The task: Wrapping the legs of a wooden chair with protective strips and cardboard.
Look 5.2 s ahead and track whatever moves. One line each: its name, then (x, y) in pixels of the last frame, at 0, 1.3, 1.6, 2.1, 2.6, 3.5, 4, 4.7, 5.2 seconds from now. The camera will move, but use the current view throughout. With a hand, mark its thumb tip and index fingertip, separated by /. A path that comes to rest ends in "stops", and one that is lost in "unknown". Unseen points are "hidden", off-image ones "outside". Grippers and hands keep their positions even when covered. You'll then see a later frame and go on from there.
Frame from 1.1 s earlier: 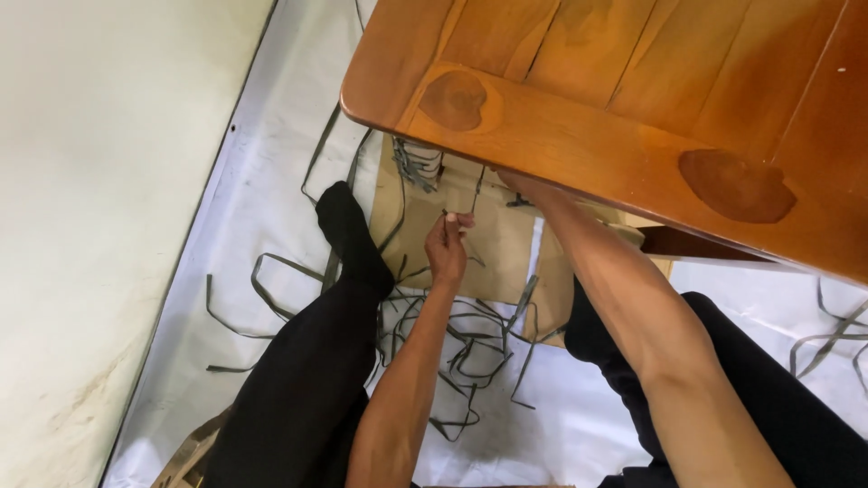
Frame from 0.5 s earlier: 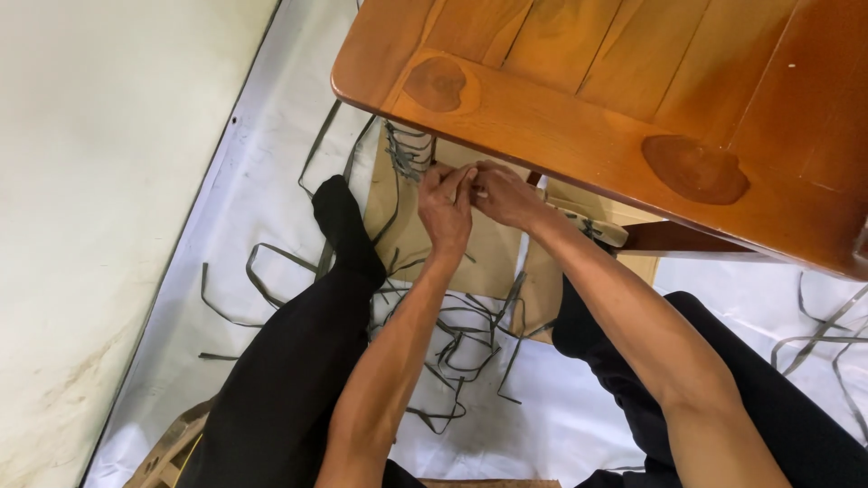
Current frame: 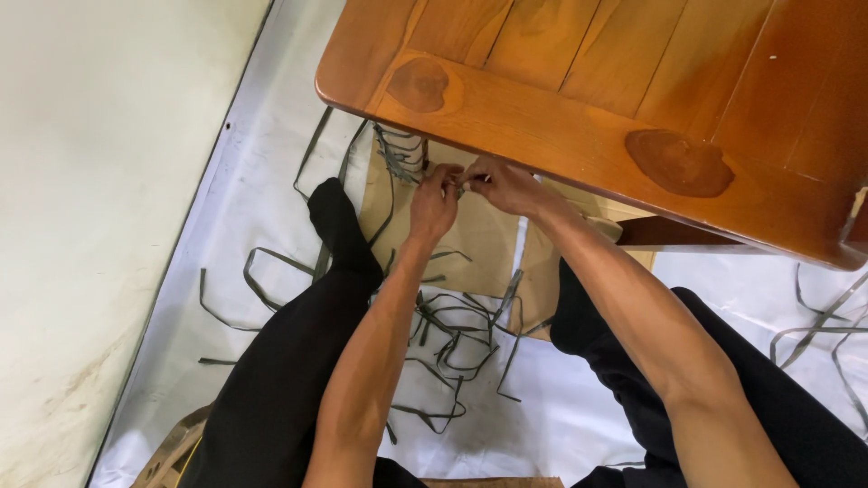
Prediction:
short dark green tying strip: (458, 184) (468, 181) (468, 178) (470, 181) (459, 171) (464, 166) (467, 155) (475, 148) (463, 158)
left hand: (452, 184)/(462, 168) (450, 189)/(447, 189) (456, 188)/(464, 165) (464, 185)/(457, 186) (451, 198)/(449, 206) (463, 199)/(460, 209) (463, 186)/(463, 194) (473, 144)/(465, 141) (461, 167)/(464, 160)
right hand: (465, 185)/(465, 184) (468, 181)/(476, 183) (469, 181)/(476, 181) (472, 176)/(474, 173) (487, 145)/(491, 157) (472, 152)/(477, 162) (474, 140)/(476, 151) (471, 152)/(472, 166) (471, 153)/(477, 150)

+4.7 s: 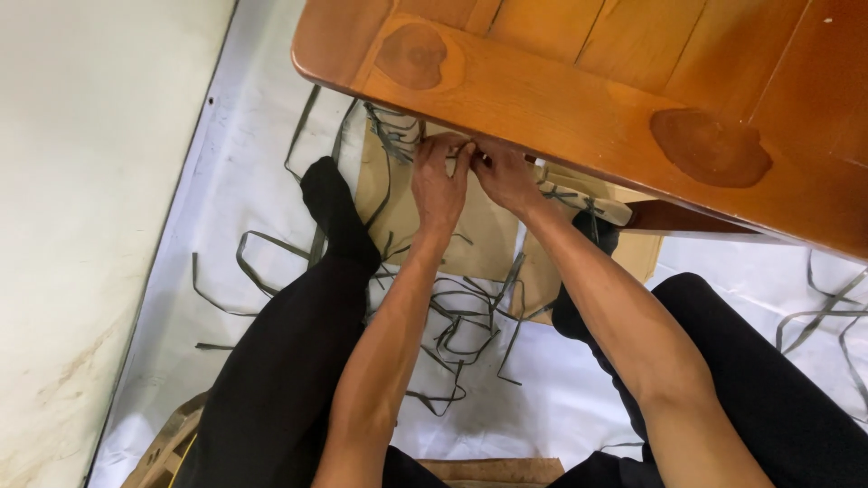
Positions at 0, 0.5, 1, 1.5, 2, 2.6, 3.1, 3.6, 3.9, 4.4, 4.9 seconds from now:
short dark green tying strip: (473, 155) (462, 163) (458, 166) (455, 167) (453, 168) (452, 173) (461, 169) (469, 171) (464, 185) stops
flat grey-green strip: (511, 278) (511, 278) (511, 278) (511, 278) (511, 278) (511, 278) (511, 278) (511, 278) (511, 278) (511, 278) (535, 436)
left hand: (472, 143)/(463, 140) (460, 167)/(462, 159) (460, 166)/(461, 161) (455, 164)/(459, 162) (448, 172)/(435, 170) (463, 180)/(457, 177) (464, 182)/(457, 180) (469, 189)/(463, 181) (449, 271)/(427, 240) (459, 365)/(442, 329) (473, 386)/(466, 365)
right hand: (470, 151)/(471, 165) (470, 152)/(476, 147) (471, 153)/(474, 153) (469, 157)/(467, 158) (471, 162)/(472, 166) (463, 166)/(461, 166) (475, 153)/(474, 155) (489, 150)/(489, 151) (475, 246)/(471, 224) (480, 313)/(486, 294) (529, 460)/(532, 427)

